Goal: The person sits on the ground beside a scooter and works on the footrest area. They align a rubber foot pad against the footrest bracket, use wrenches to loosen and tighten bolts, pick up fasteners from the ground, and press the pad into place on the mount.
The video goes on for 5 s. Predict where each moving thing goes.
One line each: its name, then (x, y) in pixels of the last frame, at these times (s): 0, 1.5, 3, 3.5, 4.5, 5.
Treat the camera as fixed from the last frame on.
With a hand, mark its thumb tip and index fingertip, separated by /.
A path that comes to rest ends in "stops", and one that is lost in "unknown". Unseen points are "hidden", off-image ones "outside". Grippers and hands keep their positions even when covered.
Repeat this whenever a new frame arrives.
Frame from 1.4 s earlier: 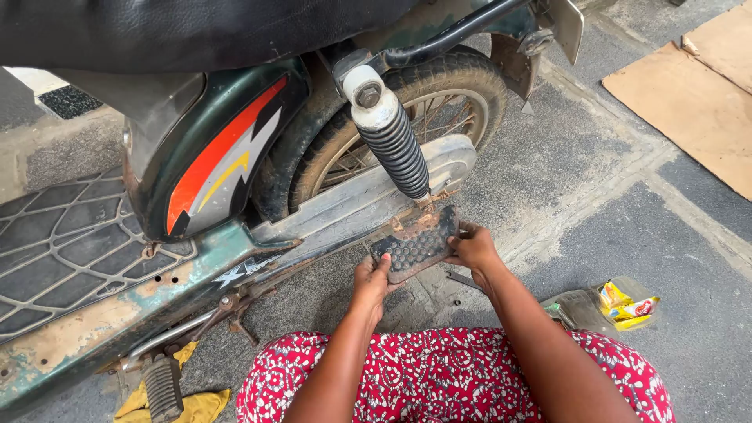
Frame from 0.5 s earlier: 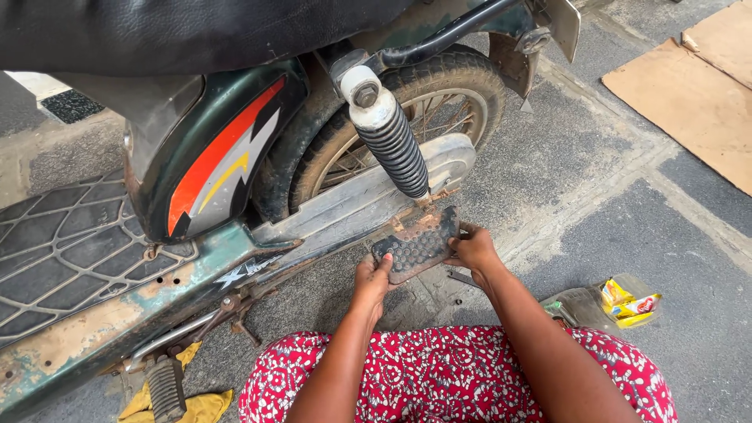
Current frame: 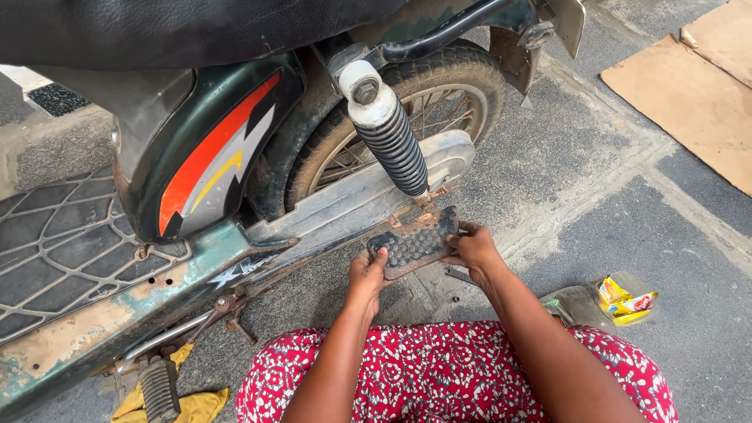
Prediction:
rusty footrest plate with black rubber pad: (415, 242) (439, 246) (419, 240) (416, 242) stops
left hand: (383, 248)/(388, 254) (392, 279)/(399, 271) (386, 249)/(385, 239) (386, 247)/(386, 239) (391, 248)/(387, 250) (395, 257)/(390, 259)
right hand: (450, 235)/(451, 227) (461, 244)/(461, 224) (450, 224)/(453, 215) (449, 227)/(452, 220) (447, 222)/(456, 211) (440, 225)/(448, 212)

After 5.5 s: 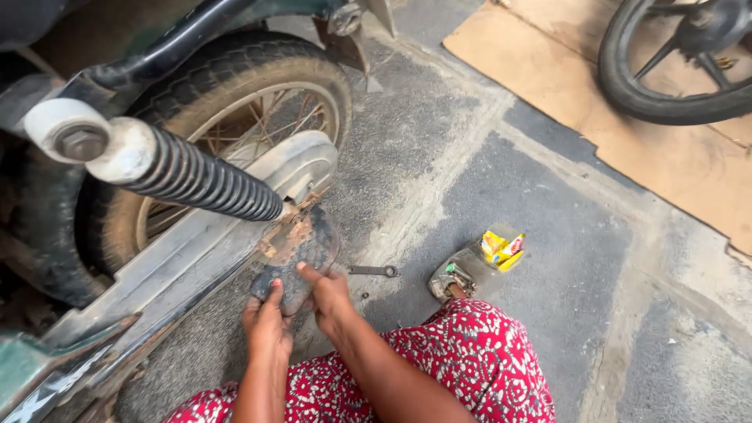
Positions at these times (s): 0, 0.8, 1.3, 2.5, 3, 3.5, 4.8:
left hand: (276, 281)/(274, 278) (273, 285)/(269, 279) (274, 293)/(281, 291) (308, 332)/(268, 281) (284, 312)/(278, 275) (280, 305)/(274, 265) (294, 303)/(278, 255)
right hand: (302, 266)/(304, 264) (303, 268)/(310, 264) (313, 278)/(318, 263) (312, 279)/(318, 267) (317, 277)/(321, 264) (399, 247)/(394, 212) (414, 315)/(415, 312)

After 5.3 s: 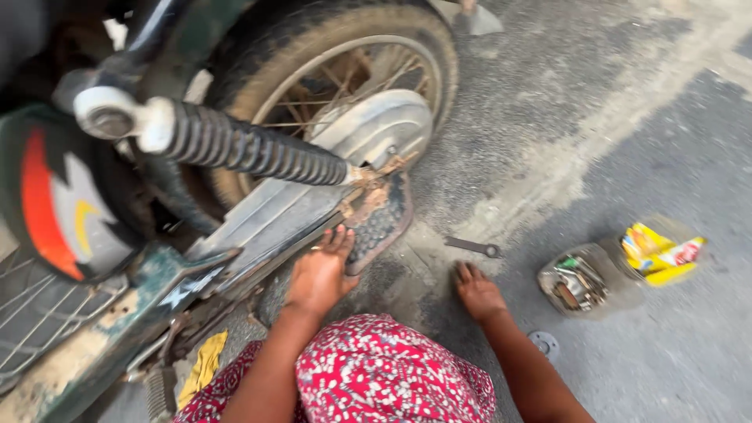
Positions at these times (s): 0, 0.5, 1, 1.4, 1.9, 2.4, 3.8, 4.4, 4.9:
rusty footrest plate with black rubber pad: (375, 221) (369, 226) (373, 234) (372, 238) (362, 240) (358, 241) (355, 239) (363, 235) (362, 236)
small dark metal nut: (466, 273) (481, 280) hidden hidden hidden hidden hidden hidden hidden
right hand: (464, 288)/(456, 271) (469, 278)/(471, 272) (398, 200)/(405, 194) (389, 197)/(393, 183) (377, 196)/(385, 187) (368, 198)/(375, 192) (363, 198)/(369, 191) (387, 191)/(387, 177) (380, 196)/(386, 185)

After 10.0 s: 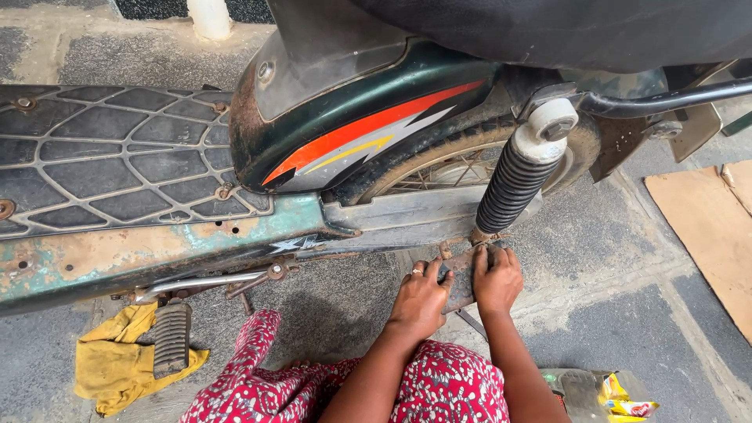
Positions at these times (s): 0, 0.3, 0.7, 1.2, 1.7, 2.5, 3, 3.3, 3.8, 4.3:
right hand: (483, 248)/(490, 249) (482, 251)/(489, 251) (501, 254)/(508, 245) (487, 254)/(495, 248) (485, 253)/(493, 250) (485, 253)/(491, 250) (485, 252)/(492, 250) (482, 255)/(492, 253) stops

